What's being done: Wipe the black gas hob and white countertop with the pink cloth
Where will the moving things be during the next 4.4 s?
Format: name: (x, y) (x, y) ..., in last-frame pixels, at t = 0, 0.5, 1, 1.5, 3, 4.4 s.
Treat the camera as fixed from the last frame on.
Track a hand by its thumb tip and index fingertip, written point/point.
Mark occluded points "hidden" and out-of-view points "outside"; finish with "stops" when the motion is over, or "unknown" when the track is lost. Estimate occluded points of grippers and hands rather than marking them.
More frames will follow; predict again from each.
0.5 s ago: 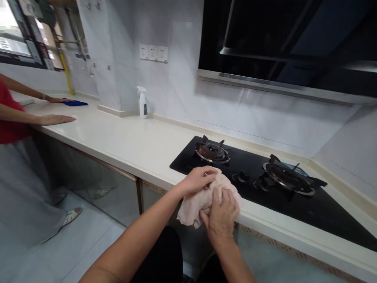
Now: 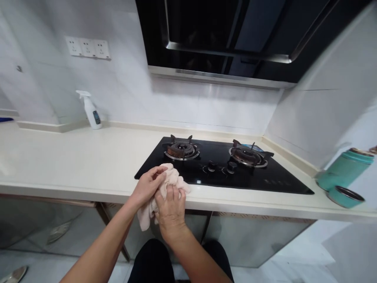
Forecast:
pink cloth: (163, 193) (234, 197) (212, 196) (147, 199) (197, 195) (277, 198)
left hand: (167, 174)/(168, 170) (161, 170)/(162, 170) (170, 178)/(173, 175) (158, 172)/(161, 167) (167, 179)/(164, 170) unknown
right hand: (154, 207)/(156, 189) (243, 213)/(240, 198) (209, 208)/(209, 193) (143, 209)/(143, 186) (196, 206)/(199, 191) (286, 214)/(281, 195)

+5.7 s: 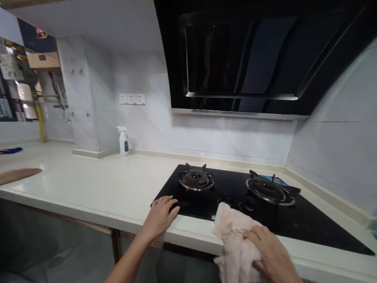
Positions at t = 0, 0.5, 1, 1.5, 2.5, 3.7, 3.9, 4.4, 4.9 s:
pink cloth: (237, 242) (302, 232) (198, 223) (231, 228) (237, 232) (228, 233) (216, 232) (225, 237) (213, 222)
left hand: (177, 207)/(178, 202) (178, 208)/(178, 201) (179, 205)/(178, 200) (179, 207)/(179, 201) (179, 207)/(177, 200) (179, 207)/(178, 200) (184, 207)/(183, 198) (212, 238)/(222, 229) (197, 213)/(200, 208)
right hand: (248, 252)/(243, 238) (303, 227)/(303, 224) (199, 217)/(199, 208) (241, 224)/(235, 211) (242, 231)/(241, 220) (233, 240)/(222, 216) (223, 240)/(214, 210) (242, 209)/(239, 205) (233, 197)/(237, 192)

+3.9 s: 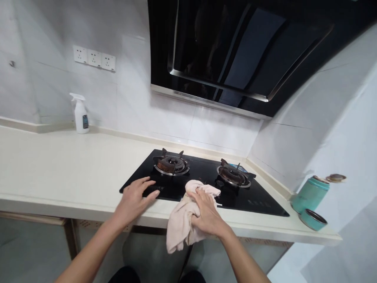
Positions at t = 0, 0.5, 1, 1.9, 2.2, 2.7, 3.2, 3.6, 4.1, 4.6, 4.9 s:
pink cloth: (188, 214) (196, 217) (185, 206) (192, 208) (188, 208) (231, 222) outside (254, 227) (245, 214) (195, 219) (191, 214)
left hand: (159, 193)/(158, 185) (184, 219)/(194, 210) (172, 198)/(175, 193) (173, 204)/(175, 197) (173, 197)/(173, 194) (172, 194)/(172, 191) (173, 196)/(174, 192) (173, 197)/(173, 192) (175, 199)/(175, 194) (176, 205)/(175, 195) (177, 210)/(176, 198)
right hand: (194, 220)/(188, 194) (213, 193)/(210, 189) (205, 183)/(209, 178) (239, 218)/(239, 214) (196, 206)/(194, 197) (233, 213)/(234, 212) (322, 270)/(309, 273) (269, 206)/(263, 214) (230, 187)/(234, 189) (193, 190)/(191, 188) (198, 217)/(204, 204)

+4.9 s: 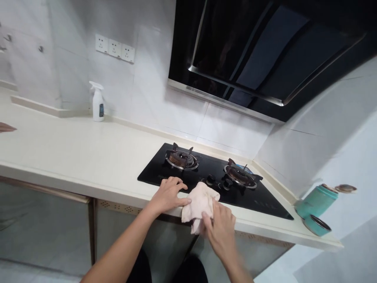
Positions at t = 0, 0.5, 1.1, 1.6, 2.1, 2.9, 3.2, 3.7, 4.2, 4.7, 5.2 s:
pink cloth: (201, 207) (200, 181) (202, 178) (221, 195) (285, 230) (232, 200) (191, 205) (280, 229) (236, 209) (183, 205) (197, 212)
left hand: (189, 202)/(187, 191) (181, 185)/(182, 178) (183, 187)/(184, 184) (183, 187)/(183, 185) (184, 189)/(184, 186) (185, 189)/(185, 185) (185, 186)/(184, 185) (186, 184)/(185, 185) (187, 184)/(186, 184) (184, 185)/(183, 177) (211, 212)/(206, 189)
right hand: (208, 210)/(213, 199) (202, 170)/(205, 168) (187, 175)/(189, 173) (223, 195)/(223, 196) (285, 220)/(286, 228) (231, 203)/(233, 198) (198, 212)/(196, 202) (285, 221)/(286, 211) (238, 209)/(242, 201) (183, 200)/(189, 180) (237, 199)/(235, 197)

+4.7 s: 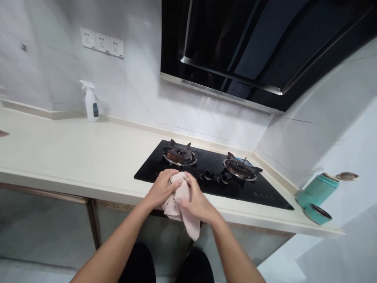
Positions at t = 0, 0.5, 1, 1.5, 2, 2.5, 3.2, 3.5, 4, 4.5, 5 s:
pink cloth: (180, 200) (194, 207) (199, 192) (147, 167) (99, 177) (164, 196) (202, 212) (155, 203) (99, 190) (134, 198) (186, 208)
left hand: (180, 181)/(180, 173) (208, 206)/(203, 184) (202, 181)/(200, 175) (144, 159)/(144, 155) (95, 168)/(92, 160) (167, 191)/(160, 176) (207, 222)/(205, 195) (152, 206)/(152, 182) (95, 190)/(97, 171) (132, 199)/(130, 178) (186, 214)/(187, 192)
right hand: (180, 196)/(185, 175) (235, 192)/(233, 189) stops

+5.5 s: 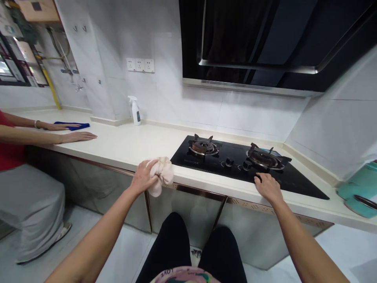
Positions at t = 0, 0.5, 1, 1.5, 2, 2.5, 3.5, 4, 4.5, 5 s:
pink cloth: (160, 174) (172, 177) (232, 191) (191, 181) (171, 175) (180, 177) (215, 190) (208, 166) (213, 175) (279, 180)
left hand: (156, 175)/(157, 161) (172, 178)/(170, 164) (232, 198)/(233, 179) (186, 184)/(190, 170) (166, 174)/(167, 162) (177, 176)/(178, 164) (221, 184)/(222, 167) (193, 164)/(192, 160) stops
right hand: (256, 177)/(256, 175) (256, 177)/(256, 175) (257, 177)/(257, 175) (256, 177)/(256, 175) (254, 176)/(256, 173) (256, 176)/(257, 174) (217, 180)/(218, 172) (213, 161)/(217, 159) (216, 176)/(215, 173) (283, 178)/(283, 179)

